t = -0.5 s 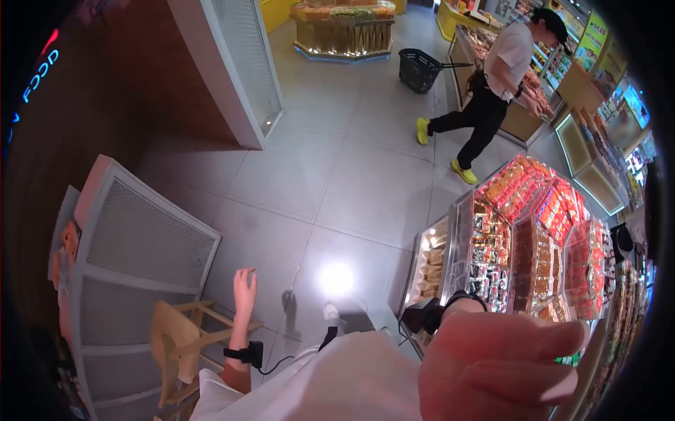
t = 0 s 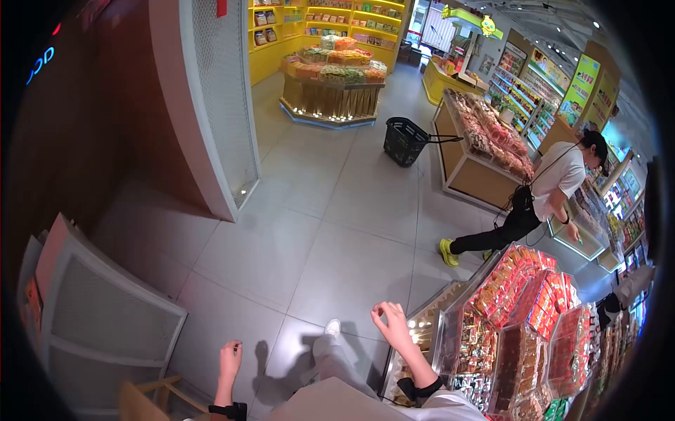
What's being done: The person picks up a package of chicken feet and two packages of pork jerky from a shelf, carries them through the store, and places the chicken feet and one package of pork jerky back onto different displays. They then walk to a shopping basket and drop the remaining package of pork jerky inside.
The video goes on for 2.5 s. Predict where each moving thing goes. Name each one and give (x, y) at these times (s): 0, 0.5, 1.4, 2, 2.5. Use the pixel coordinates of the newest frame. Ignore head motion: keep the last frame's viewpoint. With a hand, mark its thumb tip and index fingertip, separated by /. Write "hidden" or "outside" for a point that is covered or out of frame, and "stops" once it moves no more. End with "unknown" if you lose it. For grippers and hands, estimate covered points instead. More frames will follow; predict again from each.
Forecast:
left hand: (239, 346)/(239, 344) (270, 206)/(275, 197) (344, 108)/(346, 106) (359, 90)/(359, 91) (370, 88)/(369, 89)
right hand: (374, 314)/(378, 313) (389, 218)/(390, 219) (403, 137)/(404, 139) (409, 117)/(409, 119) (405, 122)/(404, 124)

